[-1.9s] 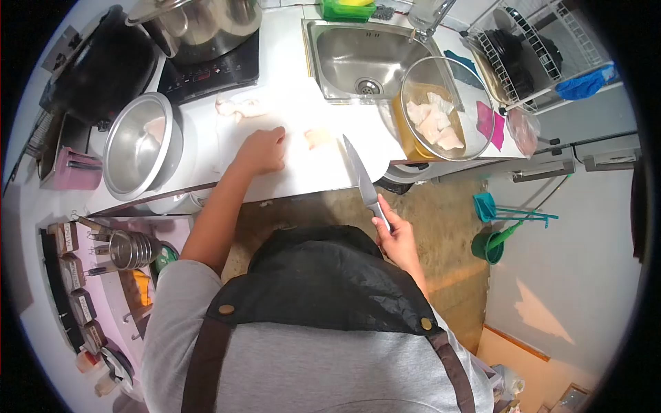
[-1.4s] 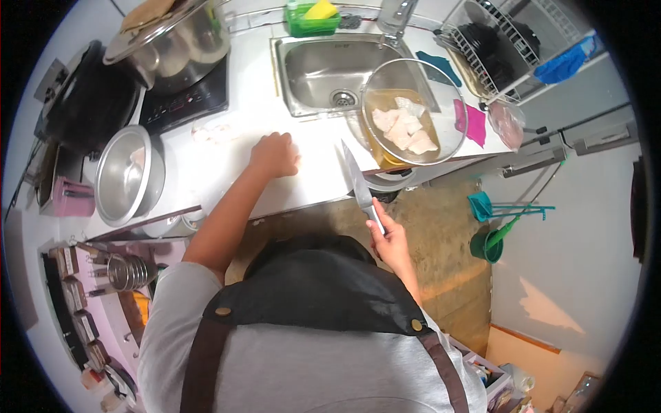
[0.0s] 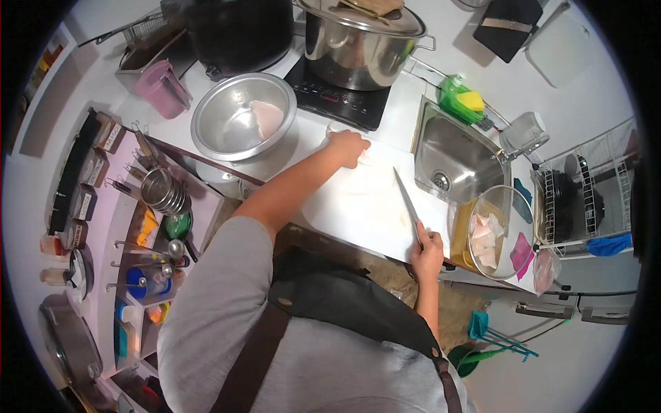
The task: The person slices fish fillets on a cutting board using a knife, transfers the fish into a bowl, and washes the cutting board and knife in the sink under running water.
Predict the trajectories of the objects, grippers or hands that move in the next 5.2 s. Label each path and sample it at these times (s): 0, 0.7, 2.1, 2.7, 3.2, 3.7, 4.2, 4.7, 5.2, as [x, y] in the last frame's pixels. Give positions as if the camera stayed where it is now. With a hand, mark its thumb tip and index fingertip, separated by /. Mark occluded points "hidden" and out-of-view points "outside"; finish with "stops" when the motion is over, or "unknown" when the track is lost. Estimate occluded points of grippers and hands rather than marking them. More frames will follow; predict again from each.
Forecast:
steel mixing bowl: [244, 117] [244, 117] [337, 142] [426, 210] [435, 138] [414, 169] [408, 189] [479, 201] [512, 212]
mesh strainer of fish with yellow tub: [494, 233] [494, 233] [494, 233] [494, 233] [496, 233] [482, 232] [504, 228] [536, 189] [538, 181]
teal cloth: [523, 200] [523, 200] [523, 200] [523, 219] [531, 231] stops
pink cloth: [522, 254] [522, 254] [532, 258] [539, 258] [539, 258] [539, 258] [539, 258] [539, 258] [533, 262]
long strip of fish trimming: [341, 137] [269, 115] hidden [409, 217] [426, 162] [415, 189] [413, 204] [487, 219] [520, 231]
left hand: [350, 159]/[359, 150] [260, 128]/[272, 109] [295, 202]/[299, 186] [403, 291]/[381, 272] [403, 196]/[394, 186] [379, 217]/[373, 210] [375, 244]/[367, 233] [452, 227]/[450, 224] [493, 221]/[491, 221]
right hand: [419, 244]/[420, 223] [421, 242]/[423, 221] [533, 243]/[532, 240] [515, 232]/[517, 226] [532, 242]/[513, 236] [499, 224]/[492, 206] [514, 227]/[508, 222] [539, 206]/[536, 201] [519, 245]/[524, 237]

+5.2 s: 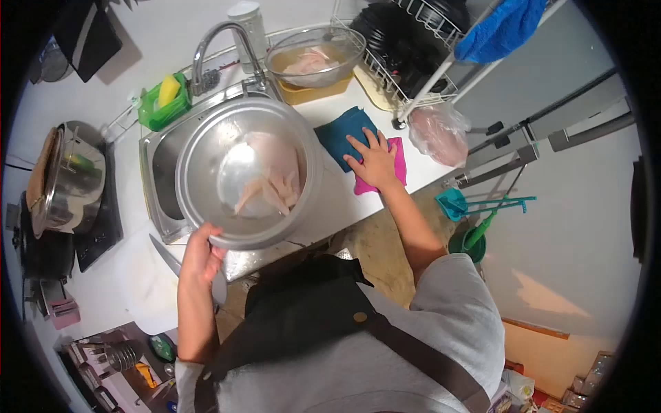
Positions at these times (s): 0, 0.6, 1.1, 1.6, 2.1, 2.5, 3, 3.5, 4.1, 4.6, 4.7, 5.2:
steel kitchen knife: [178, 268] [178, 268] [178, 268] [178, 268] [178, 268] [178, 268] [178, 268] [180, 240] [225, 104] [190, 136] stops
white plastic cutting board: [160, 284] [160, 284] [160, 284] [160, 284] [160, 284] [160, 284] [160, 284] [174, 268] [179, 195] [207, 169] stops
steel mixing bowl: [248, 172] [333, 139] [351, 128] stops
teal cloth: [345, 134] [384, 187] [366, 196] stops
pink cloth: [381, 167] [410, 179] stops
long strip of fish trimming: [264, 193] [337, 160] [345, 155] [353, 149] stops
left hand: [217, 225]/[221, 221] [312, 169]/[316, 163] [214, 206]/[217, 194] [184, 182]/[194, 181] [228, 123]/[234, 118] [224, 134]/[230, 131] [138, 228]/[129, 223] [137, 321]/[144, 313] [154, 247]/[146, 236] [196, 194]/[191, 188] [186, 191]/[189, 182] [188, 195]/[186, 181]
right hand: [349, 159]/[353, 139] [407, 178]/[402, 158] [332, 171]/[326, 158] [228, 96]/[226, 99] [208, 124]/[206, 123] [249, 95]/[249, 94] [198, 224]/[200, 221] [192, 247]/[193, 238] [239, 111]/[242, 105] [194, 145]/[195, 144] [205, 139]/[204, 138] [197, 135]/[194, 138]

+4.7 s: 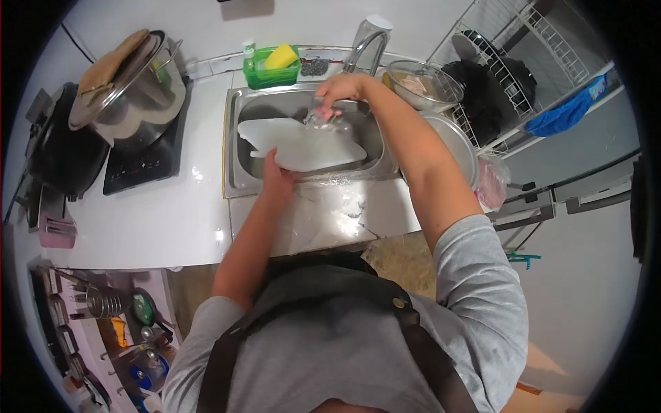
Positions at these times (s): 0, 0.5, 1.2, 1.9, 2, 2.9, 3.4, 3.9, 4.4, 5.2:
steel kitchen knife: [315, 112] [313, 110] [336, 89] [328, 83] [316, 74] [335, 90] [332, 101] [325, 123] [331, 149] [334, 130]
white plastic cutting board: [299, 145] [299, 145] [306, 130] [308, 126] [309, 127] [312, 132] [314, 133] [313, 134] [303, 131] [308, 135]
left hand: [282, 153]/[280, 147] [283, 157]/[279, 145] [310, 143]/[295, 124] [311, 141]/[296, 122] [311, 141]/[295, 122] [300, 127]/[302, 122] [301, 132]/[304, 124] [301, 133]/[303, 125] [297, 136]/[298, 127] [297, 136]/[297, 129]
right hand: [327, 114]/[323, 113] [324, 107]/[314, 109] [327, 91]/[321, 90] [314, 81]/[313, 82] [313, 79]/[311, 79] [323, 92]/[319, 90] [331, 109]/[319, 107] [318, 124]/[317, 129] [326, 140]/[326, 146] [319, 121]/[324, 131]

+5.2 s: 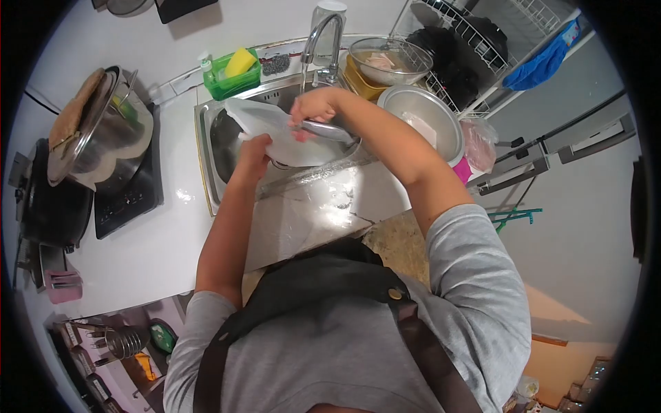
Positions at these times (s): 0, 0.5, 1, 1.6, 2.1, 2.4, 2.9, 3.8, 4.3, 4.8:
steel kitchen knife: [305, 125] [294, 91] [295, 90] [300, 93] [294, 118] [273, 139] [267, 146] [190, 240] stops
white plastic cutting board: [281, 134] [282, 133] [292, 122] [194, 96] [181, 135] [176, 154] [164, 193] [220, 208] [218, 208] [230, 206]
left hand: [269, 138]/[269, 131] [270, 138]/[268, 130] [279, 116]/[285, 105] [151, 155]/[154, 143] [158, 149]/[164, 134] [163, 162]/[165, 143] [141, 199]/[148, 184] [180, 230]/[187, 219] [197, 243]/[190, 225] [205, 247]/[206, 238]
right hand: [288, 118]/[296, 128] [278, 79]/[277, 89] [302, 94]/[300, 93] [305, 93]/[308, 91] [280, 105]/[278, 115] [273, 123]/[269, 127] [260, 140]/[256, 143] [187, 241]/[196, 237] [193, 234]/[199, 232] [210, 270]/[197, 236]

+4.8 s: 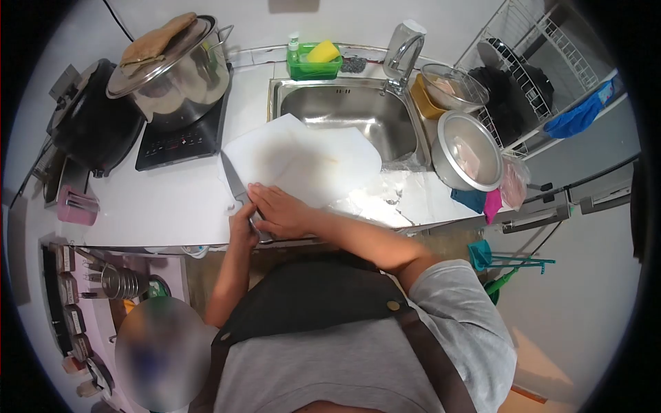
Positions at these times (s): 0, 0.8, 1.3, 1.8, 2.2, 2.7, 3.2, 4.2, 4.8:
steel kitchen knife: [243, 197] [226, 220] [195, 236] [201, 244] [193, 246] [206, 210] [211, 199] [206, 214] [206, 214]
white plastic cutting board: [305, 165] [286, 184] [256, 180] [275, 187] [271, 202] [257, 199] [260, 206] stops
left hand: [254, 204]/[256, 197] [244, 215]/[245, 216] [213, 227]/[209, 217] [220, 241]/[216, 229] [212, 257]/[213, 251] [210, 228]/[203, 218] [213, 214]/[208, 201] [317, 317]/[315, 302] [184, 346]/[177, 340]
right hand: [258, 223]/[254, 189] [312, 133]/[303, 125] [356, 127]/[355, 119] [338, 143]/[342, 139] [332, 169]/[339, 165] [277, 204]/[278, 189] [335, 239]/[336, 232] [365, 262]/[359, 264] [195, 187]/[182, 157]

